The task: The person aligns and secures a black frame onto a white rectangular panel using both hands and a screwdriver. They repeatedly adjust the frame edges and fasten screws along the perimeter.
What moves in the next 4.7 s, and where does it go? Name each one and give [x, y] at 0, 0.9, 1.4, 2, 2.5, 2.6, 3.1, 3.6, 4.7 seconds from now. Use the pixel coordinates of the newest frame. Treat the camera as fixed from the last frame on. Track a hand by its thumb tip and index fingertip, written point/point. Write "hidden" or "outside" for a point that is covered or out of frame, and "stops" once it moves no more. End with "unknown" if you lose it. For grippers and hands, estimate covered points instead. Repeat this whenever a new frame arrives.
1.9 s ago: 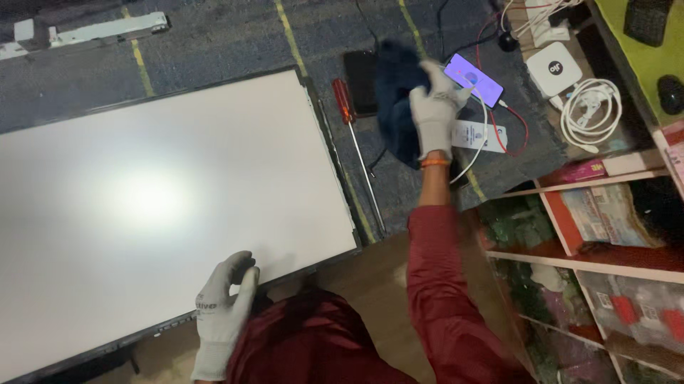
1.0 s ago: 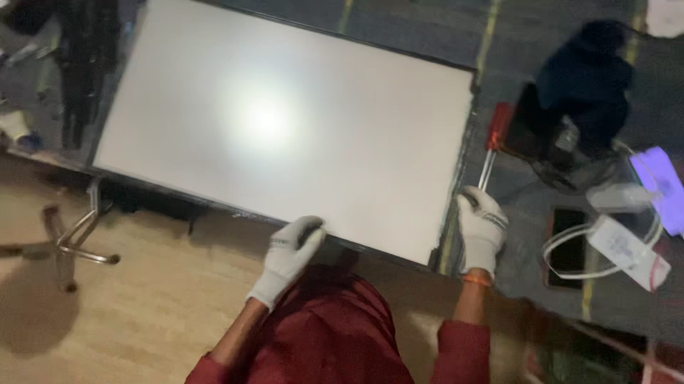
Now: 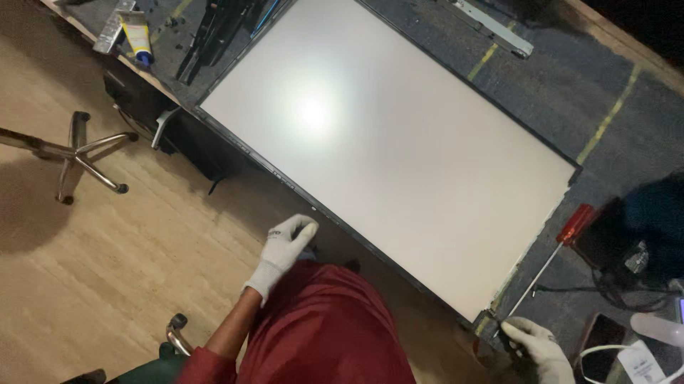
yellow and black pry tool: [498, 323] [582, 273] [400, 140] outside outside outside outside outside outside
thin black frame strip: [246, 49] [246, 49] [246, 49] [246, 49] [286, 57] [286, 56] [286, 37] [291, 39] [281, 28]
left hand: [314, 225]/[314, 224] [288, 266]/[283, 272] [246, 169]/[243, 164] [308, 21]/[317, 28] [334, 19]/[332, 19] [334, 18]/[335, 21] [328, 6]/[329, 11] [332, 13]/[332, 19] [321, 2]/[323, 3]
right hand: [503, 320]/[500, 320] [584, 282]/[598, 284] [425, 135]/[424, 135] outside outside outside outside outside outside

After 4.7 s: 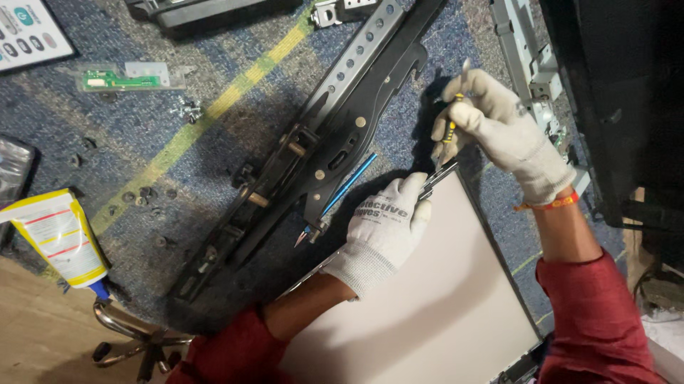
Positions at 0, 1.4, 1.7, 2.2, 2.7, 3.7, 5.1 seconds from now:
yellow and black pry tool: [453, 121] [449, 114] [445, 124] [479, 100] [462, 87] stops
thin black frame strip: [361, 233] [365, 231] [368, 234] [362, 230] [349, 233] [339, 231] [338, 233]
left hand: [430, 200]/[425, 175] [431, 203]/[423, 183] [436, 204]/[426, 187] [427, 196]/[418, 183] [408, 194]/[409, 157] [398, 184]/[403, 151] [404, 191]/[410, 180]
right hand: [455, 110]/[447, 102] [447, 111]/[448, 107] [442, 116]/[441, 120] [487, 83]/[483, 76] [456, 174]/[438, 153] [452, 169]/[432, 152] [446, 166]/[440, 148]

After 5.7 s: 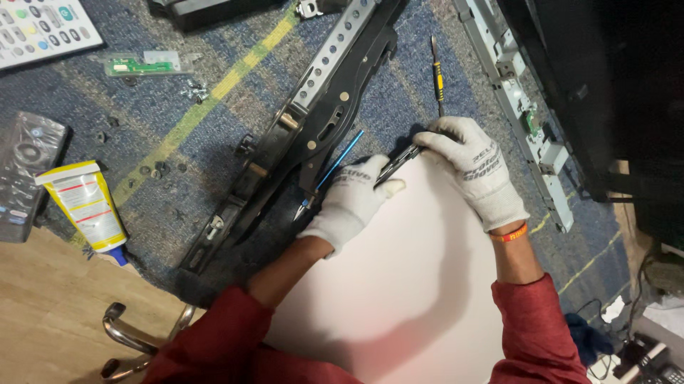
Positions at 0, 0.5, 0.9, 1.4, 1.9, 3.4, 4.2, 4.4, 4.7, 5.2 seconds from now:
thin black frame strip: [336, 219] [332, 216] [332, 204] [330, 203] [334, 209] [332, 225] [332, 220] stops
left hand: [400, 183]/[389, 166] [391, 176]/[383, 175] [415, 152]/[408, 141] [411, 150]/[408, 150] [369, 172]/[374, 157] [377, 202]/[361, 197] [298, 268]/[293, 251] [298, 270]/[292, 259] [295, 271]/[291, 257] [281, 285]/[277, 269]
right hand: [424, 156]/[420, 137] [418, 156]/[417, 137] [424, 146]/[424, 128] [420, 139]/[411, 138] [443, 146]/[445, 132] [383, 180]/[377, 169] [311, 252]/[300, 233] [309, 253]/[300, 231] [309, 253]/[301, 230] [293, 269]/[282, 250]

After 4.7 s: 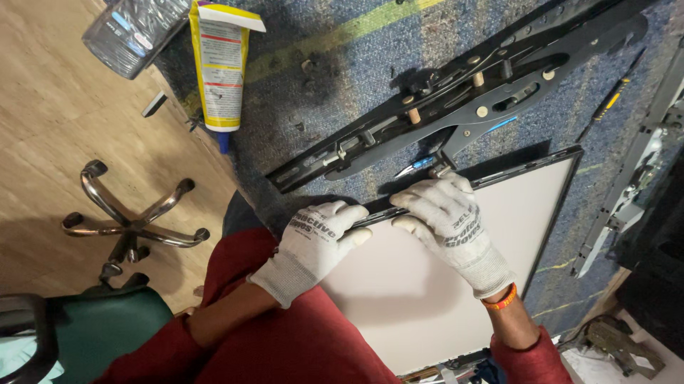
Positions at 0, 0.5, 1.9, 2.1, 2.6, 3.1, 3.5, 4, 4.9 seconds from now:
left hand: [366, 234]/[363, 217] [346, 241]/[343, 222] [444, 212]/[434, 194] [455, 203]/[444, 191] [447, 212]/[443, 201] [429, 210]/[431, 199] [425, 204]/[426, 203] [428, 208]/[429, 204] [449, 203]/[435, 205]
right hand: [393, 224]/[395, 199] [369, 232]/[367, 211] [513, 172]/[508, 160] [509, 173]/[508, 158] [462, 198]/[460, 181] [469, 198]/[470, 184] [481, 200]/[475, 185] [464, 195]/[469, 185] [468, 197]/[474, 181]

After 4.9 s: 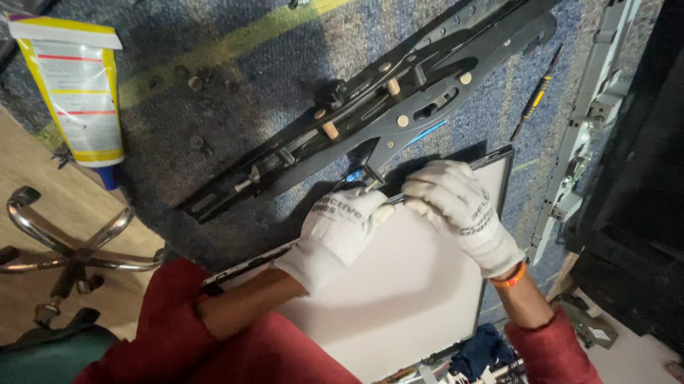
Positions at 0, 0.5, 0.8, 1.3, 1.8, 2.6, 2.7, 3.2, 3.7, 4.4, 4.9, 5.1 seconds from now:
thin black frame strip: [367, 212] [366, 212] [362, 212] [366, 215] [365, 215] [364, 213] [364, 214] [365, 211] [354, 203] [317, 140] [329, 156] [347, 202]
left hand: [390, 212]/[378, 214] [390, 213]/[377, 217] [389, 218]/[380, 218] [401, 222]/[395, 216] [428, 193]/[415, 195] [412, 199]/[401, 197] [412, 199]/[400, 200] [410, 198]/[399, 199] [391, 189]/[379, 182] [296, 161]/[273, 132] [309, 173]/[287, 142] [320, 211]/[311, 189]
right hand: [406, 205]/[409, 188] [426, 207]/[399, 190] [443, 198]/[438, 169] [443, 195]/[438, 173] [430, 191]/[424, 180] [430, 195]/[417, 183] [426, 195]/[416, 185] [427, 188]/[415, 175] [408, 292]/[405, 272] [339, 356]/[348, 350] [351, 357]/[357, 347] [358, 343]/[363, 332]

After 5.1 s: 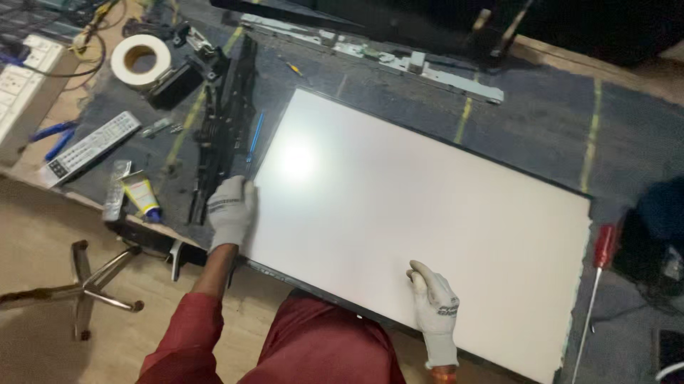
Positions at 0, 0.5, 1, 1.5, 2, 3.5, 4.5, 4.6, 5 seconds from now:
thin black frame strip: hidden hidden hidden [546, 281] [534, 281] [565, 308] [537, 288] [537, 288] [537, 282]
left hand: [251, 182]/[243, 179] [280, 204]/[276, 200] [347, 239]/[350, 230] [442, 277]/[444, 269] [522, 333]/[522, 325] [554, 281]/[550, 272] [555, 216]/[564, 212] [557, 215]/[558, 210] [557, 212]/[554, 206]
right hand: [416, 275]/[415, 264] [358, 252]/[356, 243] [479, 282]/[484, 272] [543, 295]/[543, 286] [531, 290]/[537, 287] [573, 305]/[573, 290] [546, 290]/[546, 276] [547, 289]/[546, 275] [544, 283]/[547, 270]

